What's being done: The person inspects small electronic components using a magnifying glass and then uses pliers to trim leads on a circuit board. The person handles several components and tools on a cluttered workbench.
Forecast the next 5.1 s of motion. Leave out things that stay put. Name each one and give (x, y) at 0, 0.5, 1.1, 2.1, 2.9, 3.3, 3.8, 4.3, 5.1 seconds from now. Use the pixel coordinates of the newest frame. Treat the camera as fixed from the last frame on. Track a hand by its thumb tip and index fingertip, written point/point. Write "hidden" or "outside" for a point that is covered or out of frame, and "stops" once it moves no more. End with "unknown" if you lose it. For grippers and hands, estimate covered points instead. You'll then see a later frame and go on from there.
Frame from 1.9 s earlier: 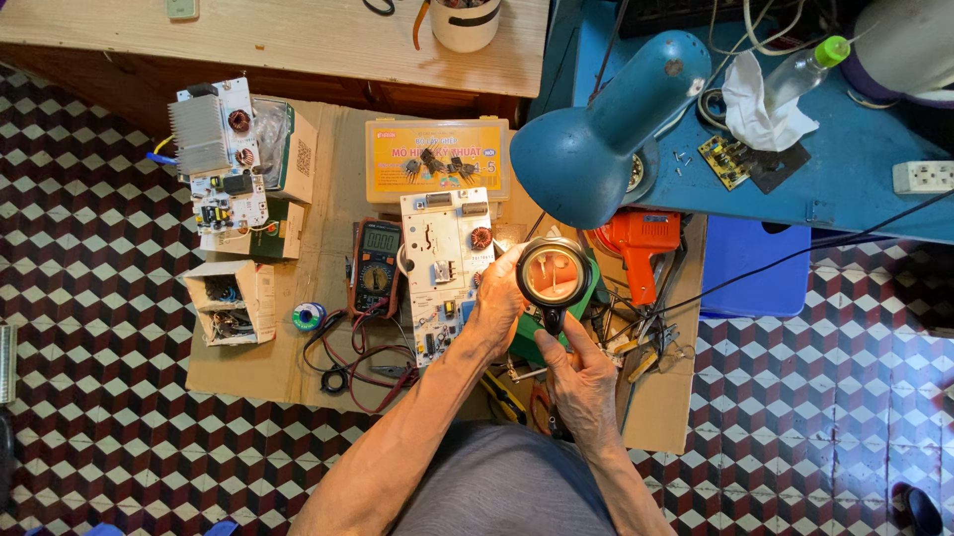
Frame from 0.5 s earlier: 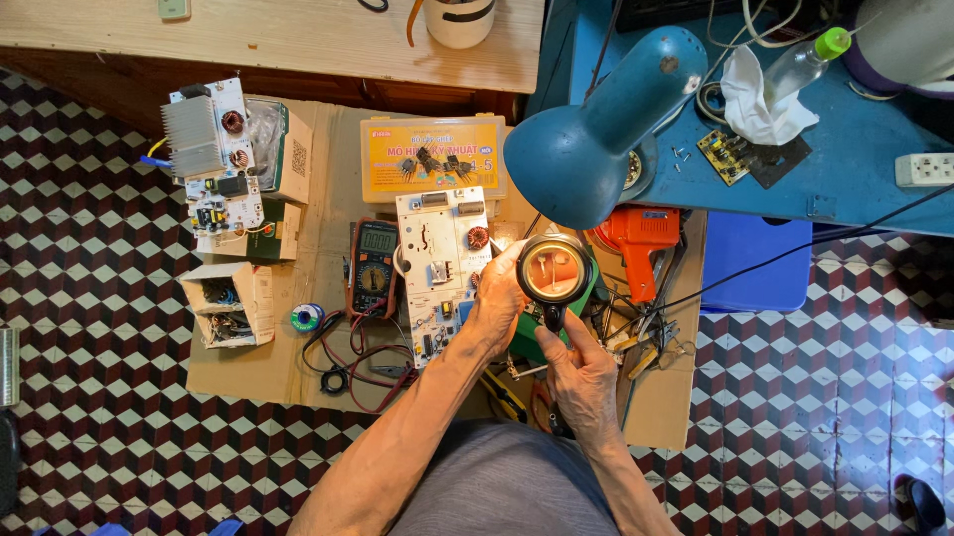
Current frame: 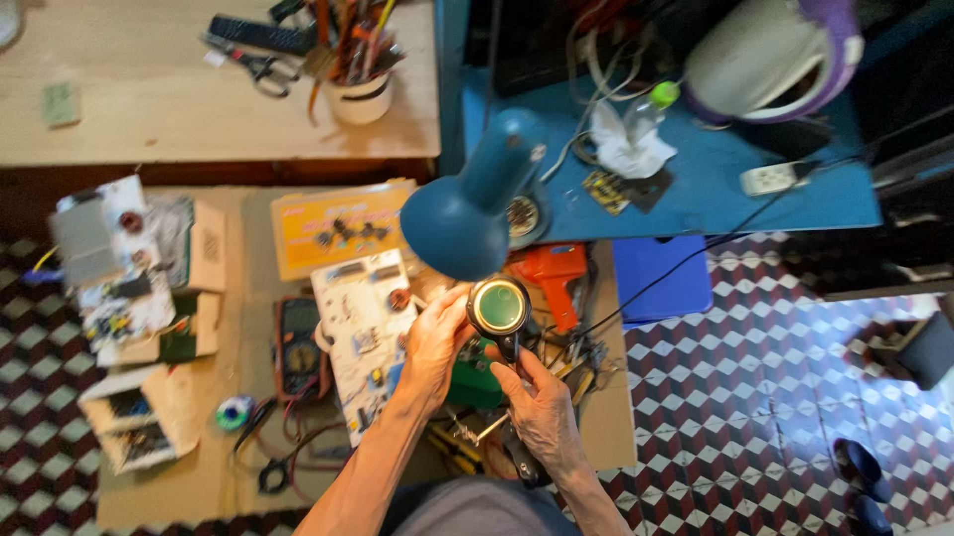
magnifying glass with clip stand: (502, 328) (824, 154) (797, 148) (640, 185) stops
small transistor: hidden hidden hidden (444, 349) (457, 355) (458, 349) (468, 350) (471, 392) (460, 389)
left hand: (463, 300)/(477, 289) (494, 315)/(499, 308) (488, 312)/(497, 307) (436, 369)/(443, 344) (448, 371)/(455, 344) (458, 358)/(463, 338) (456, 356)/(470, 339) (451, 389)/(465, 383) (435, 392)/(448, 384)
right hand: (505, 365)/(504, 354) (809, 160)/(799, 167) (772, 163)/(786, 153) (457, 361)/(459, 344) (477, 358)/(471, 342) (492, 342)/(471, 337) (491, 354)/(480, 351) (491, 390)/(476, 389) (477, 381)/(461, 386)

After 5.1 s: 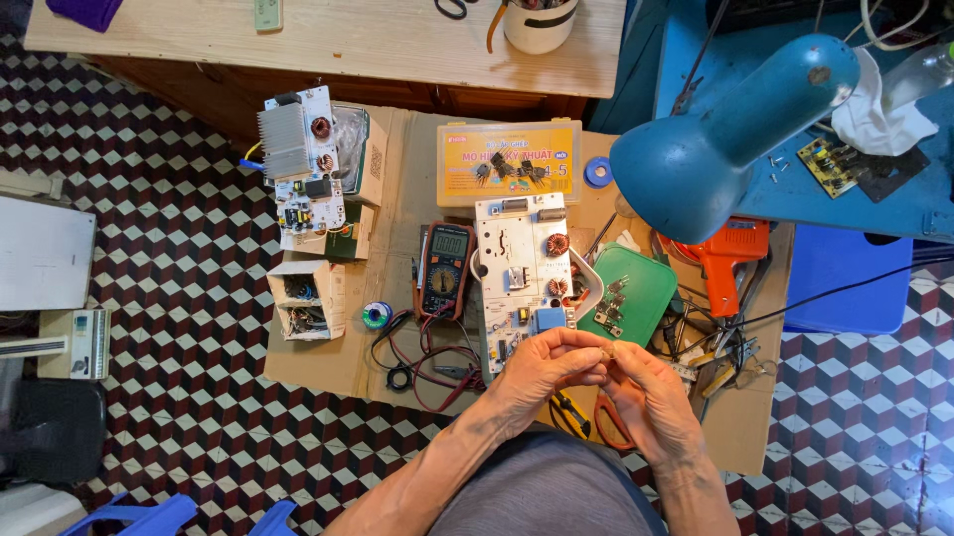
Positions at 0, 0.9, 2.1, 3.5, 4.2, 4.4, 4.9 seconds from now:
small transistor: (610, 354) (608, 340) (626, 341) (637, 279) stops
left hand: (589, 352)/(599, 346) (587, 338)/(595, 332) (589, 337)/(604, 335) (567, 362)/(571, 350) (577, 362)/(579, 352) (573, 365)/(577, 354) (591, 350)/(590, 329)
right hand: (627, 351)/(607, 351) (620, 341)/(603, 337) (632, 351)/(615, 340) (632, 287)/(639, 294) (613, 317)/(619, 309) (618, 308)/(621, 303) (653, 317)/(644, 317)

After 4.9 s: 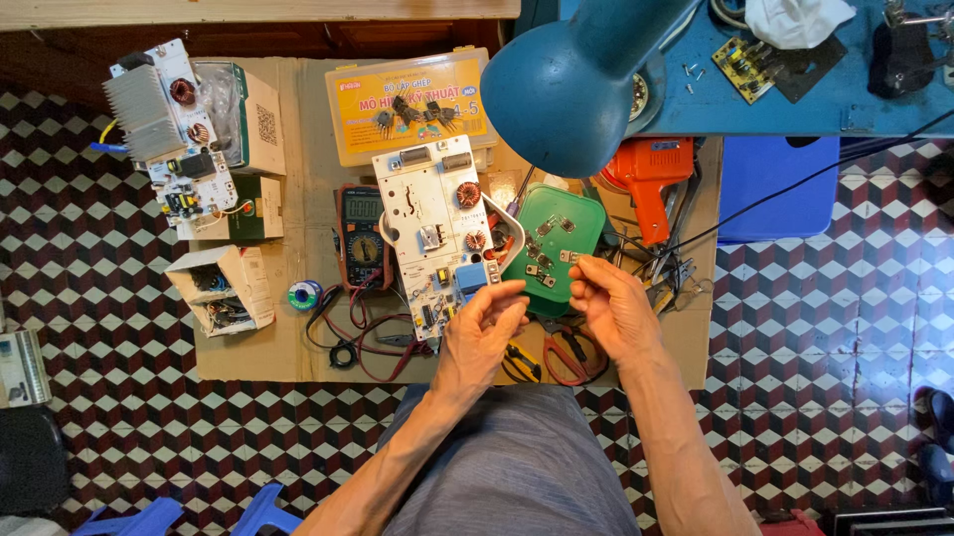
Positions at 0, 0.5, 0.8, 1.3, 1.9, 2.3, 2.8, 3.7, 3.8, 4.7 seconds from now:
small transistor: (568, 256) (568, 277) (566, 280) (586, 259) (586, 250) (586, 244) stops
small transistor: (544, 228) (544, 228) (544, 228) (544, 228) (549, 223) (552, 219) (559, 249) stops
left hand: (523, 309)/(522, 285) (560, 289)/(561, 257) (559, 292)/(560, 262) (520, 275)/(516, 241) (469, 276)/(466, 247) (476, 274)/(475, 245) (542, 240)/(555, 232) (541, 247)/(553, 235) (543, 247)/(556, 229) (548, 248)/(563, 231)
right hand: (589, 262)/(580, 262) (595, 280)/(578, 282) (592, 284)/(580, 287) (595, 258)/(590, 259) (549, 238)/(546, 219) (561, 232)/(564, 229) (579, 255)/(561, 256) (573, 267)/(573, 253) (567, 274)/(569, 257) (562, 273)/(571, 259)

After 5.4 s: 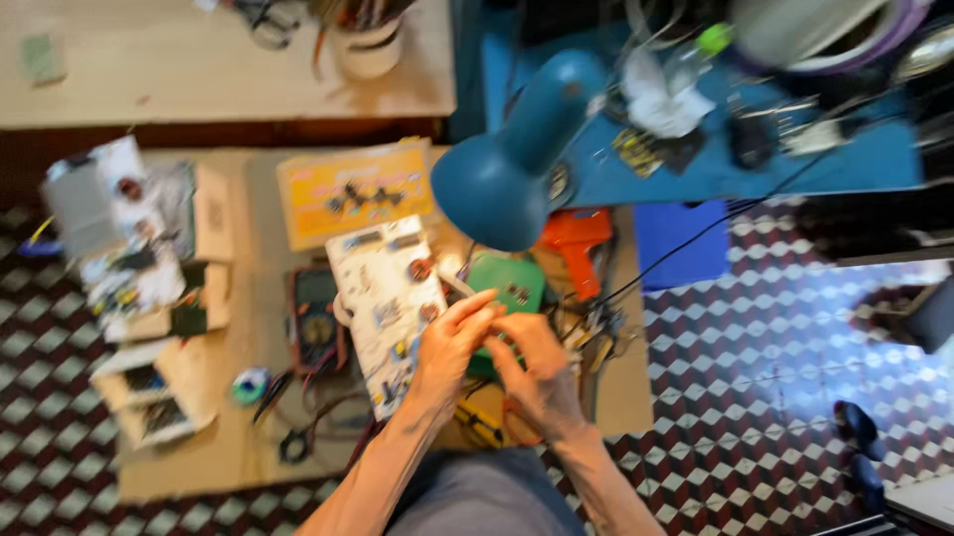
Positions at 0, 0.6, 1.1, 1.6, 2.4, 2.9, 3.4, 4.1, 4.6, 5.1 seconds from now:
magnifying glass with clip stand: (797, 122) (876, 115) (754, 236) (447, 330) hidden hidden (309, 396) (474, 390) (510, 283) (444, 243)
small transistor: (481, 302) (467, 295) (439, 267) hidden hidden hidden hidden hidden (484, 268) hidden
left hand: (488, 310)/(495, 293) (466, 299)/(465, 278) (445, 279)/(433, 252) (465, 280)/(464, 245) (309, 444)/(287, 416) (194, 532)/(173, 497) (181, 528)/(164, 492) (459, 314)/(456, 279) (478, 282)/(482, 252) (476, 272)/(483, 246)
right hand: (499, 345)/(504, 323) (848, 118)/(858, 120) (732, 253)/(718, 263) (510, 327)/(500, 311) unknown

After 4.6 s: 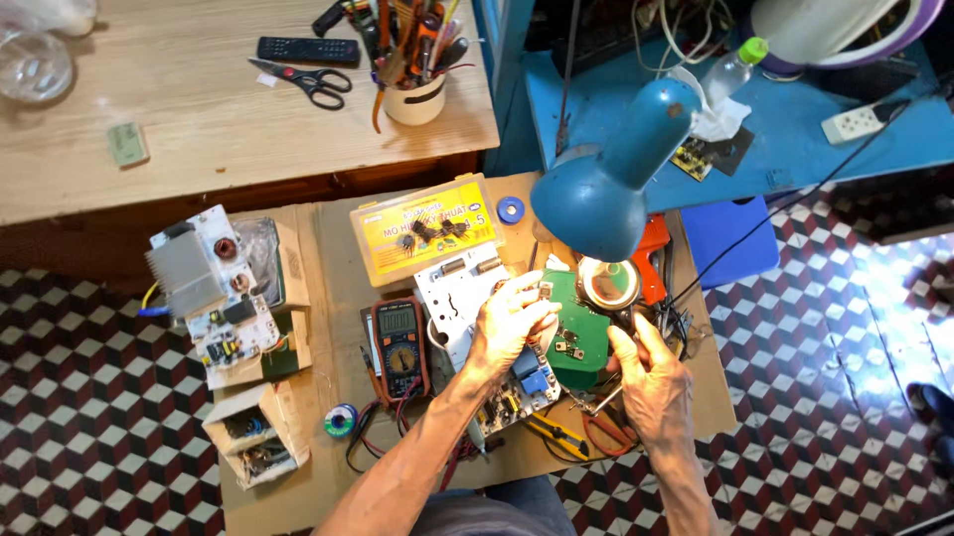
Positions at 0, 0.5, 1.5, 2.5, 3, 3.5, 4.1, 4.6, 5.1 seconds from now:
magnifying glass with clip stand: (614, 301) (556, 300) stops
right hand: (610, 336)/(622, 312) (567, 336)/(581, 302) stops

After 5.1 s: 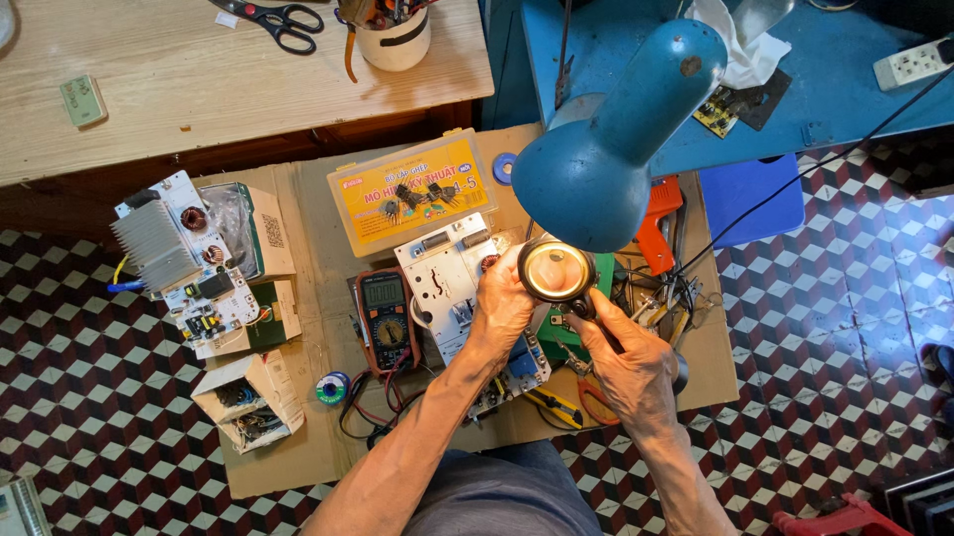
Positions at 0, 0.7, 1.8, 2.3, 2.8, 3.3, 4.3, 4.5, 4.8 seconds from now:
magnifying glass with clip stand: (565, 284) (565, 286) (569, 286) (571, 285) (570, 287) (584, 306) (934, 18) (854, 41) (886, 65)
small transistor: (556, 265) (558, 262) (561, 262) (563, 261) (562, 267) hidden hidden (563, 322) (576, 319)
left hand: (558, 276)/(553, 243) (558, 278)/(553, 245) (561, 273)/(556, 242) (563, 273)/(558, 243) (561, 268)/(557, 242) (561, 269)/(557, 246) (551, 343)/(548, 325) (556, 338)/(548, 319) (569, 329)/(561, 309)
right hand: (575, 328)/(589, 290) (579, 326)/(589, 287) (580, 327)/(592, 290) (579, 327)/(591, 290) (580, 330)/(594, 293) (593, 343)/(607, 307) (902, 21)/(916, 28) outside/(874, 2) (785, 172)/(773, 171)

